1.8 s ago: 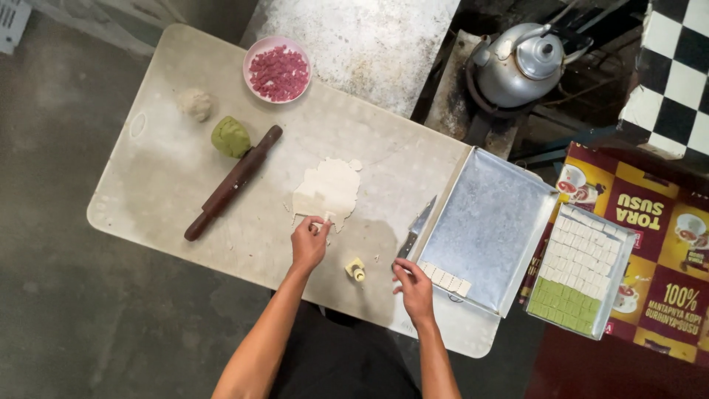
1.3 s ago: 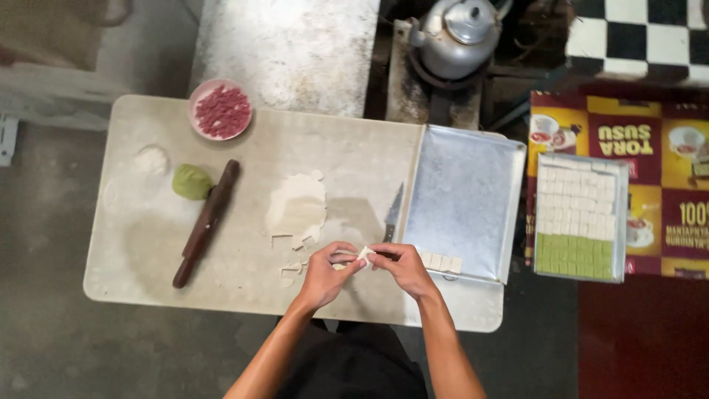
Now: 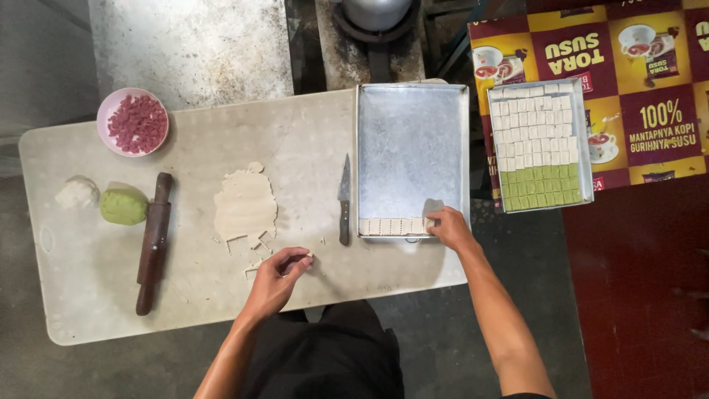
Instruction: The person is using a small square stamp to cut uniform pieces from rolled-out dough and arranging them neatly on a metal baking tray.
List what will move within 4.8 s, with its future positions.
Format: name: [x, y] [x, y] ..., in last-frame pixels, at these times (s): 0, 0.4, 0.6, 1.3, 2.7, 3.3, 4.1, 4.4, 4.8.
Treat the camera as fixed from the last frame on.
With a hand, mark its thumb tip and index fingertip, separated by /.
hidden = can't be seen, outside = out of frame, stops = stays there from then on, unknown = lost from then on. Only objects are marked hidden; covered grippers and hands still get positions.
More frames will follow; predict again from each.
yellow square dough stamp with dark handle: [307, 258] [307, 258] [307, 258] [316, 257] [277, 227] [271, 230] [277, 229] stops
left hand: [308, 262]/[308, 254] [300, 258]/[302, 252] [284, 261]/[287, 254] [216, 281]/[221, 272] [185, 276]/[193, 269] [213, 257]/[219, 249] [273, 227]/[277, 221] stops
right hand: [430, 230]/[429, 216] [432, 230]/[431, 216] [442, 210]/[444, 199] [304, 271]/[306, 256] [267, 221]/[285, 221] [286, 210]/[294, 206] [274, 224]/[276, 221] stops

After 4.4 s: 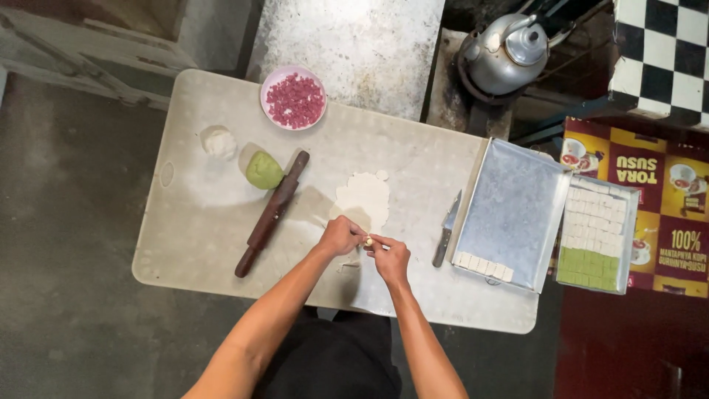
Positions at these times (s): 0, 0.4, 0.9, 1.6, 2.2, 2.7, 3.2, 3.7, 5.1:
yellow square dough stamp with dark handle: [368, 242] [369, 239] [356, 242] [355, 242] [383, 252] [386, 286] [368, 288] [376, 295] [406, 290]
left hand: [364, 238]/[364, 234] [363, 238]/[362, 234] [284, 266]/[288, 264] [267, 285]/[272, 282] [306, 278]/[308, 271] [354, 292]/[354, 268] [345, 306]/[344, 277] [351, 321]/[350, 289] [347, 290]/[356, 281]
right hand: [373, 238]/[370, 235] [371, 234]/[368, 232] [356, 243]/[358, 243] [358, 237]/[360, 237] [389, 255]/[394, 252] [408, 271]/[411, 278] [378, 277]/[380, 282] [405, 271]/[409, 293] [405, 284]/[414, 289]

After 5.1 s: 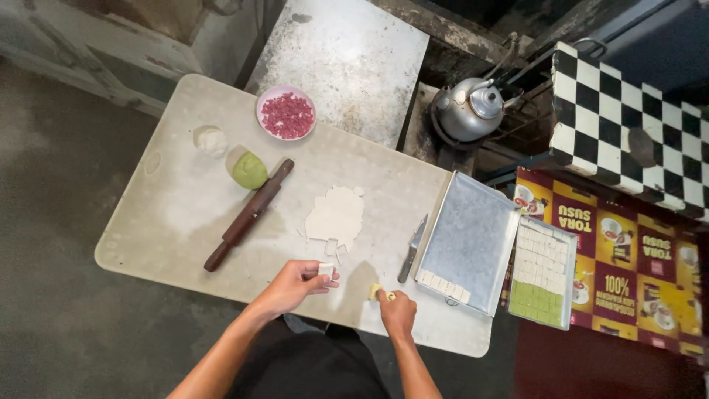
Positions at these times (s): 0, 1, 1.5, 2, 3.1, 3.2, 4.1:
yellow square dough stamp with dark handle: [381, 294] [392, 292] [392, 292] [392, 292] [392, 292] [392, 292] [347, 237]
small square white dough piece: [326, 269] [452, 297] [466, 294] [460, 291] [475, 292] stops
left hand: [328, 277]/[336, 271] [434, 323]/[423, 295] [415, 316]/[404, 300] [414, 319]/[402, 304] [373, 319]/[369, 304] [363, 317]/[361, 304] [282, 272]/[281, 263]
right hand: [380, 287]/[388, 294] [450, 299]/[447, 294] [465, 291]/[467, 288] [459, 292]/[460, 285] [424, 287]/[420, 278] [395, 298]/[395, 278] [349, 240]/[352, 234]

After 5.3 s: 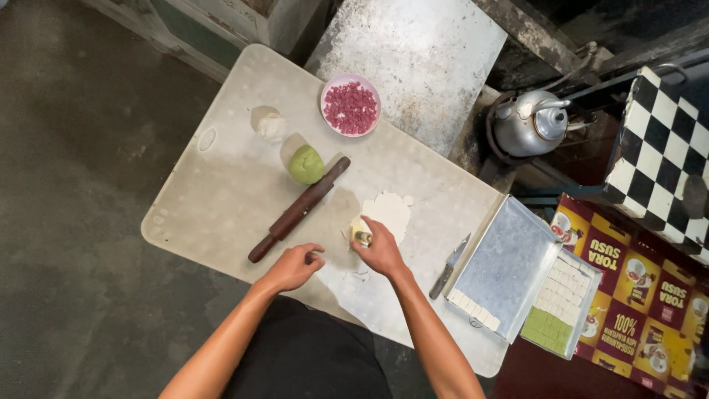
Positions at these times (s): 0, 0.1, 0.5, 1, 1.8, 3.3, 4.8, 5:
yellow square dough stamp with dark handle: [361, 236] [358, 234] [362, 236] [359, 234] [364, 231] [358, 234] [390, 301] [392, 303]
left hand: [323, 262]/[322, 252] [335, 248]/[335, 239] [358, 233]/[359, 229] [357, 230]/[357, 229] [362, 228]/[361, 225] [286, 277]/[287, 273] [365, 291]/[367, 276] [361, 284]/[369, 279]
right hand: [356, 240]/[364, 218] [373, 231]/[375, 215] [370, 235]/[365, 228] [363, 233]/[361, 228] [367, 227]/[364, 224] [361, 230]/[360, 228] [398, 310]/[420, 324] [402, 312]/[425, 327]

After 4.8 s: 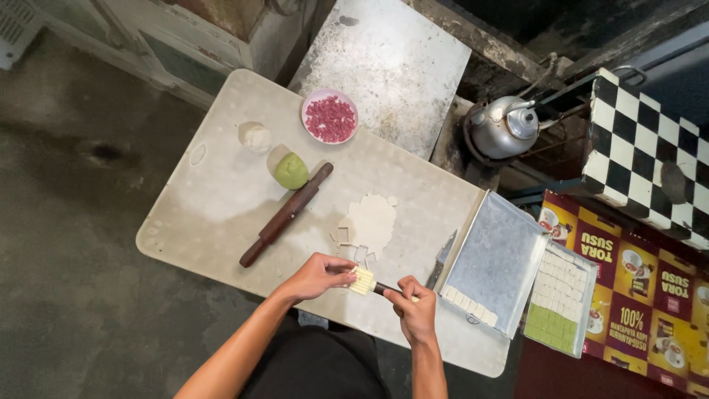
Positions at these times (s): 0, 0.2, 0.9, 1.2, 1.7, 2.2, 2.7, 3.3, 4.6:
yellow square dough stamp with dark handle: [379, 287] [381, 288] [420, 297] [412, 307] hidden hidden hidden hidden [401, 304]
small square white dough piece: [351, 276] [349, 275] [382, 287] [414, 298] [462, 316] [497, 318] [502, 318] [501, 316] [507, 315]
left hand: [353, 277]/[355, 267] [349, 273]/[357, 269] [377, 287]/[374, 278] [401, 299]/[398, 291] [443, 316]/[437, 301] [497, 330]/[489, 300] [469, 313]/[459, 302] [466, 310]/[455, 298] [362, 288]/[358, 281]
right hand: [387, 294]/[409, 304] [391, 296]/[414, 306] [421, 303]/[429, 301] [409, 311]/[412, 307] [441, 332]/[444, 300] [488, 318]/[485, 314] [493, 313]/[492, 311] [492, 315]/[491, 308] [408, 310]/[403, 302]

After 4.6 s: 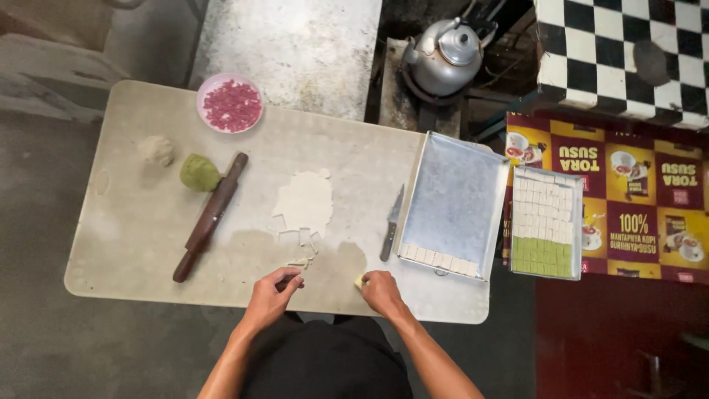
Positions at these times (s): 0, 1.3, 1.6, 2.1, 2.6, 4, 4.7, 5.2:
yellow square dough stamp with dark handle: [360, 282] [301, 222] [304, 225] [312, 225] [311, 219] [305, 223] [311, 236] [321, 270]
left hand: [299, 280]/[299, 273] [228, 260]/[234, 255] [252, 245]/[256, 239] [307, 222]/[313, 219] [307, 216]/[309, 214] [229, 273]/[235, 270] [240, 274]/[244, 270] [291, 272]/[291, 249]
right hand: [368, 286]/[364, 279] [301, 222]/[309, 219] [309, 209]/[317, 202] [313, 223]/[311, 219] [311, 214]/[312, 213] [306, 220]/[310, 225] [311, 244]/[316, 235] [328, 274]/[347, 278]

